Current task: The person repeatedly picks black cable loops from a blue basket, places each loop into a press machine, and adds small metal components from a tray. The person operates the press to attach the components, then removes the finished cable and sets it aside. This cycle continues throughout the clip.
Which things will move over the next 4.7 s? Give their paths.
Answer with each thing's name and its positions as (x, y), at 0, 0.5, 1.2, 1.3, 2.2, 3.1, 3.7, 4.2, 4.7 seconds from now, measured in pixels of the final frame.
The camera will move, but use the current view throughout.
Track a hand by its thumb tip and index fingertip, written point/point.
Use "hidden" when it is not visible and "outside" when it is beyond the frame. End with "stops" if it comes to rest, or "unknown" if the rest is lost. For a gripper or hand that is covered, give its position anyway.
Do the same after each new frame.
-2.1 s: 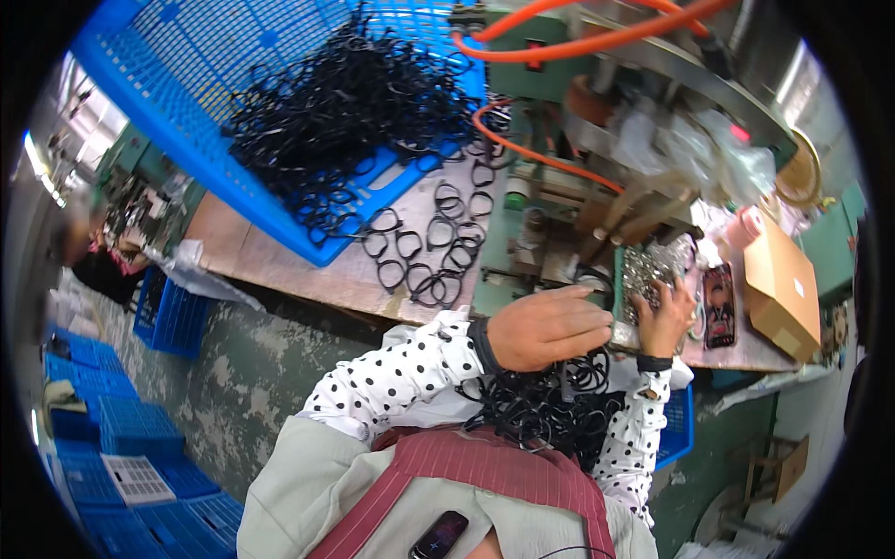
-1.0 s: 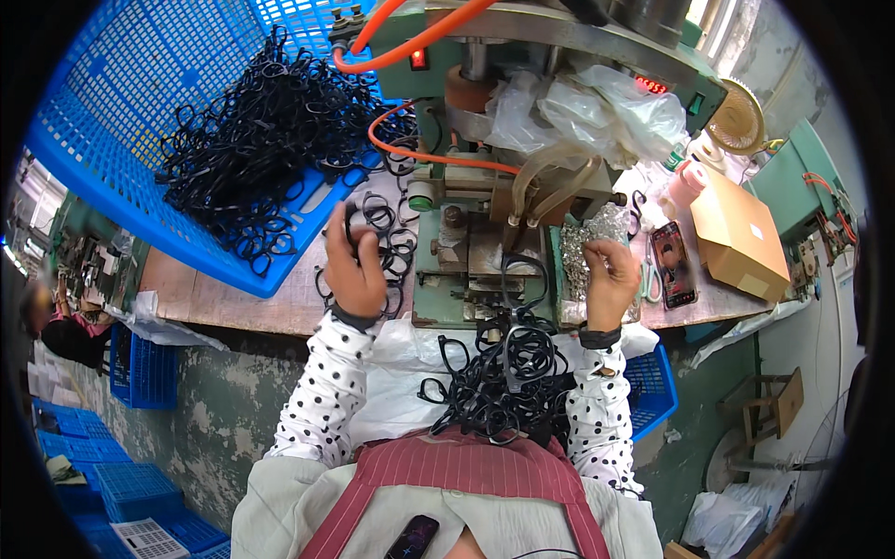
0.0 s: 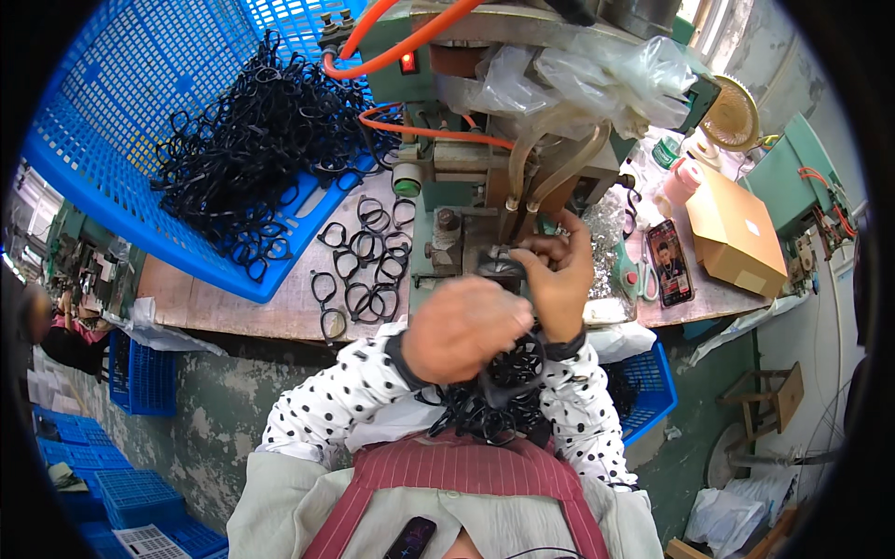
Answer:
black eyeglass frame: (506, 361) (519, 320) (517, 318) (517, 318) (517, 318) hidden hidden hidden hidden
black eyeglass frame: (340, 249) (340, 249) (340, 248) (342, 246) (445, 290) (522, 317) (520, 322) (520, 322) hidden
black eyeglass frame: hidden hidden hidden hidden hidden hidden (354, 225) (426, 261) (509, 324)
left hand: (501, 332)/(521, 310) (515, 334)/(541, 315) (339, 255)/(354, 238) (342, 254)/(355, 235) (466, 301)/(475, 277) (514, 340)/(544, 323) (366, 213)/(352, 218) (418, 271)/(432, 255) (518, 349)/(538, 328)
right hand: (521, 248)/(550, 212) (598, 281)/(608, 280) (607, 266)/(608, 263) (609, 267)/(609, 261) (515, 254)/(542, 223) (596, 265)/(602, 263) (605, 261)/(605, 256) (578, 257)/(578, 250) (515, 251)/(542, 218)

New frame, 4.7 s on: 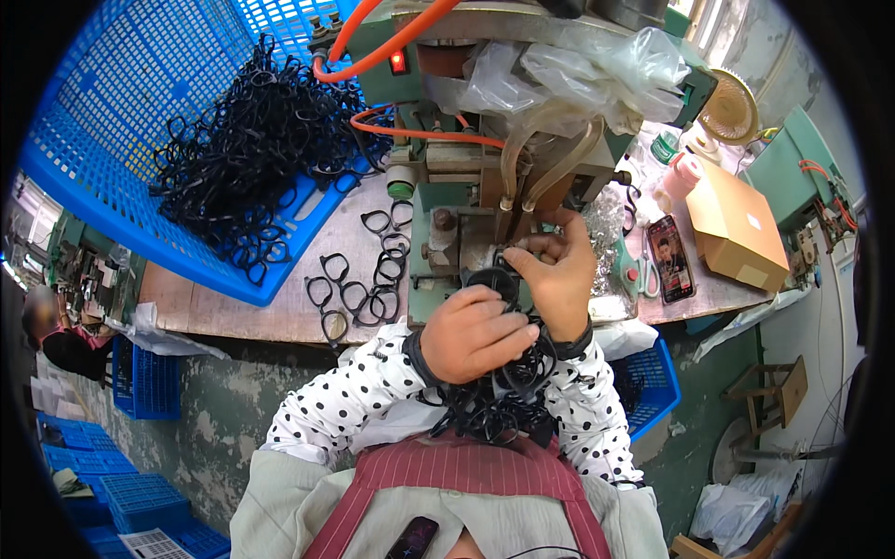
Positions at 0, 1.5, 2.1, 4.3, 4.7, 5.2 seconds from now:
black eyeglass frame: (326, 307) (326, 307) (319, 240) (520, 323) hidden hidden
black eyeglass frame: hidden hidden hidden (407, 248) (491, 281) (514, 343)
left hand: (515, 349)/(535, 328) (327, 351)/(330, 336) (319, 236)/(323, 236) (405, 258)/(408, 234) (514, 332)/(536, 306) (506, 356)/(537, 341)
right hand: (512, 251)/(538, 216) (609, 260)/(610, 255) (540, 266)/(541, 245) (572, 258)/(573, 247) (521, 266)/(528, 240) (514, 249)/(544, 211)

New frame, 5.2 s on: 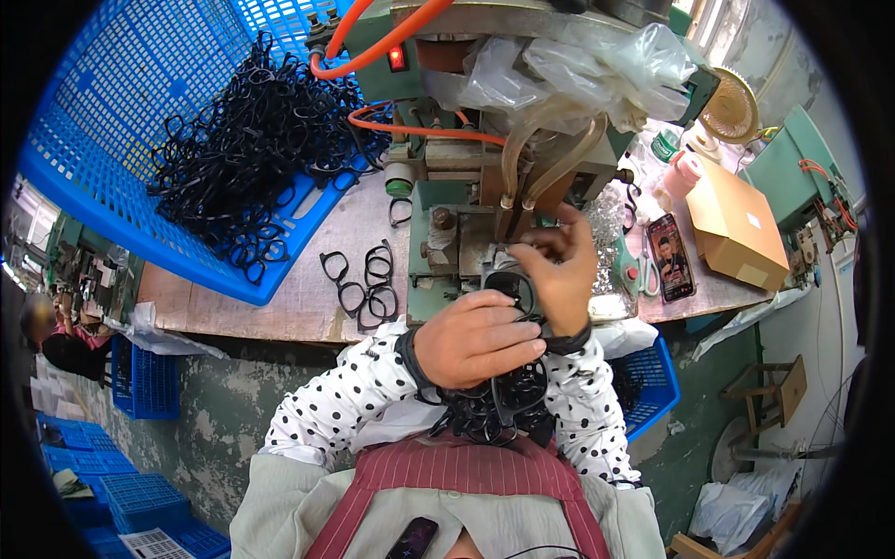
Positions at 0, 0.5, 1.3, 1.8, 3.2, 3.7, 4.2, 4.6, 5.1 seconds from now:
pile of black eyeglass frames: (492, 405) (492, 405) (492, 405) (492, 405) (492, 405) (564, 408) hidden hidden hidden
black eyeglass frame: (515, 342) (517, 318) (520, 322) (520, 322) hidden hidden hidden hidden hidden
black eyeglass frame: (380, 279) (380, 279) (374, 246) (477, 271) (517, 319) (517, 319) (517, 319) (517, 319) hidden
black eyeglass frame: (343, 282) (343, 282) (343, 282) (343, 282) (343, 282) (343, 282) (333, 271) (349, 242) (406, 193)
left hand: (507, 356)/(539, 342) (508, 341)/(543, 326) (378, 258)/(369, 252) (497, 323)/(522, 303) (463, 357)/(463, 320) (533, 408)/(540, 399) (324, 291)/(338, 281) (354, 251)/(344, 242) (416, 212)/(417, 184)
right hand: (515, 248)/(545, 210) (586, 265)/(592, 262) (597, 262)/(598, 256) (544, 262)/(544, 238) (573, 262)/(584, 248) (592, 247)/(596, 246) (579, 251)/(581, 239) (521, 255)/(533, 229) (505, 245)/(539, 217)

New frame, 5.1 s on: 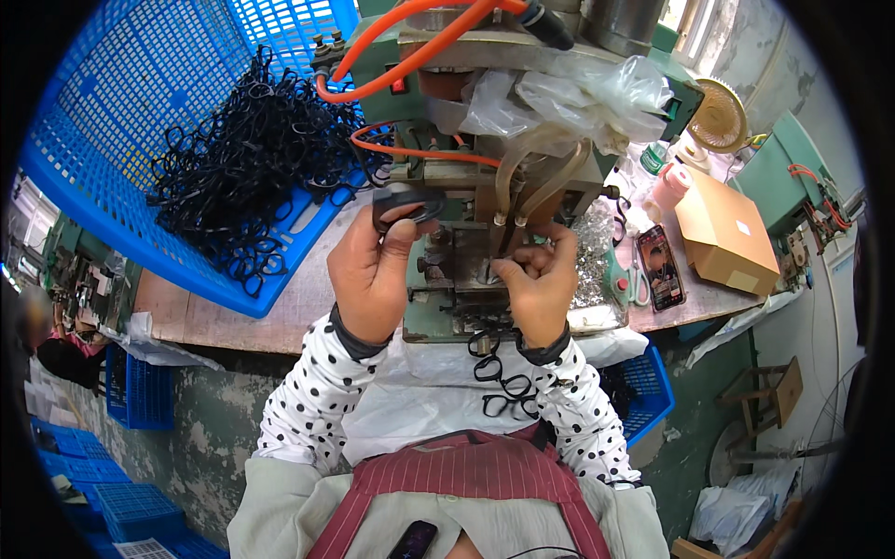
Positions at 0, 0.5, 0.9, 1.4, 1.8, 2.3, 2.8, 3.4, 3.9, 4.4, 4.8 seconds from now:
black eyeglass frame: (406, 210) (513, 333) (507, 326) (509, 333) (509, 333) (509, 333) hidden hidden hidden hidden hidden
black eyeglass frame: (368, 308) (368, 308) (368, 308) (368, 308) (343, 308) (371, 260) (412, 265) (417, 227) (508, 328) stops
left hand: (415, 228)/(416, 202) (497, 345)/(530, 332) (491, 340)/(522, 327) (351, 365)/(353, 348) (324, 317)/(321, 306) (372, 269)/(374, 261) (409, 279)/(400, 265) (426, 248)/(424, 220) (500, 341)/(526, 325) (384, 235)/(370, 224) (349, 243)/(331, 244)
right hand: (499, 259)/(531, 231) (595, 262)/(612, 248) (575, 278)/(582, 277) (587, 278)/(587, 272) (591, 277)/(593, 273) (536, 278)/(532, 263) (511, 275)/(512, 259) (496, 256)/(525, 240) (580, 273)/(592, 258) (591, 275)/(595, 274) (591, 272)/(596, 272)

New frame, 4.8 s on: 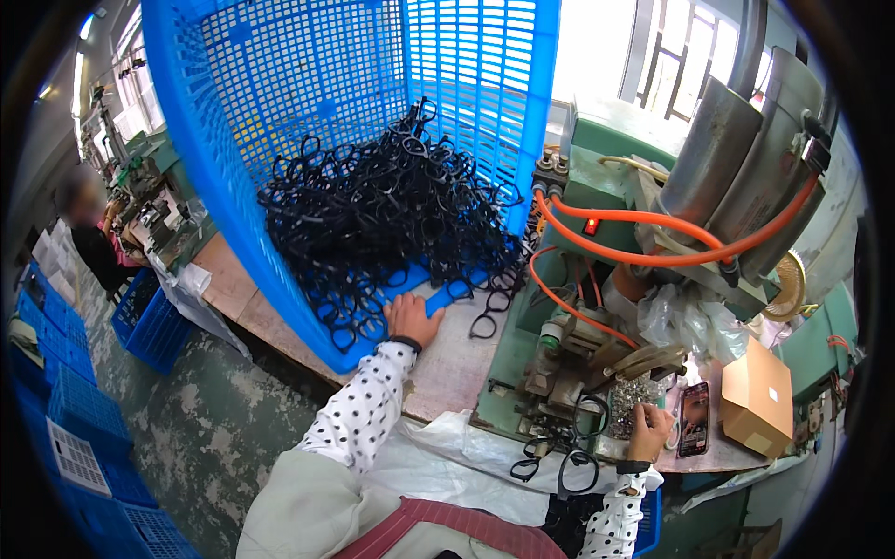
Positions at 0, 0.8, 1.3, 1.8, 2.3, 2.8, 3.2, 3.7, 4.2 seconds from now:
large blue plastic basket: (350, 161) (329, 192) stops
bunch of black eyeglass frames: (399, 217) (393, 235) (476, 321) (475, 332) hidden hidden hidden hidden hidden
black eyeglass frame: hidden hidden hidden hidden (478, 278) (583, 372) (592, 406) (600, 446) (611, 453)
left hand: (440, 313)/(422, 306) (410, 255)/(405, 249) (476, 317)/(474, 305) (429, 301)/(427, 281) (480, 287)/(470, 287) (529, 359)/(533, 341) (548, 399)/(574, 378) (563, 449)/(592, 443) (478, 377)/(477, 362)
right hand: (638, 409)/(641, 410) (637, 410)/(639, 409) (638, 406)/(642, 403) (633, 409)/(636, 403) (634, 409)/(639, 401) (586, 392)/(608, 378) (582, 383)/(614, 369) (635, 431)/(643, 426) (638, 409)/(641, 408)

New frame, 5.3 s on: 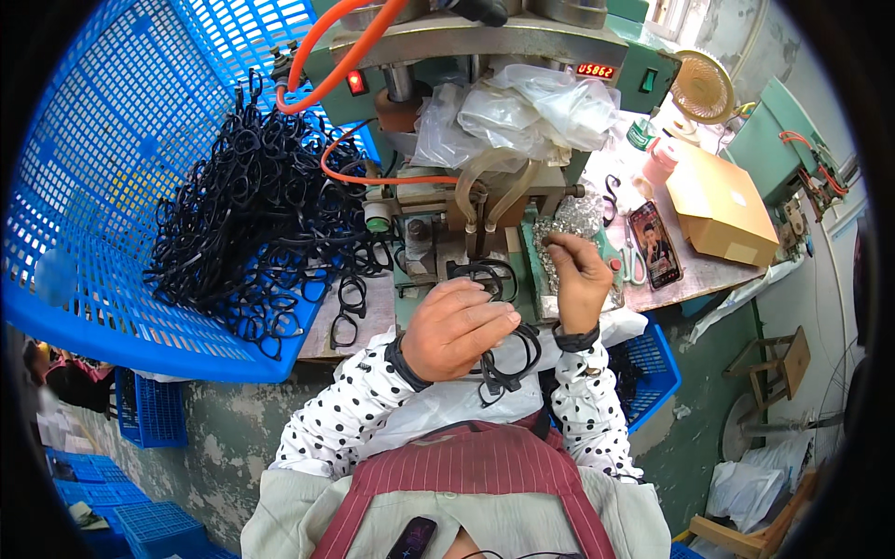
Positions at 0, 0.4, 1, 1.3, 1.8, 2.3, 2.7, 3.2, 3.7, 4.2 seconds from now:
black eyeglass frame: (478, 284) (494, 366) (380, 204) (460, 328) (505, 320) (504, 322) (504, 322) (504, 322) hidden hidden
black eyeglass frame: hidden hidden hidden hidden hidden hidden (305, 229) (455, 276) (493, 354) (500, 321)
left hand: (494, 335)/(517, 317) (493, 374)/(508, 359) (376, 215)/(380, 197) (460, 325)/(483, 309) (497, 332)/(523, 317) (335, 257)/(344, 237) (307, 234)/(302, 225) (469, 317)/(490, 305) (493, 360)/(514, 351) (488, 336)/(523, 323)
right hand: (552, 247)/(552, 241) (506, 259)/(509, 248) (475, 253)/(509, 219) (478, 253)/(513, 210) (576, 261)/(582, 259) (589, 255)/(587, 253) (593, 255)/(597, 251) (526, 253)/(525, 239) (479, 253)/(505, 216) (577, 257)/(587, 246)

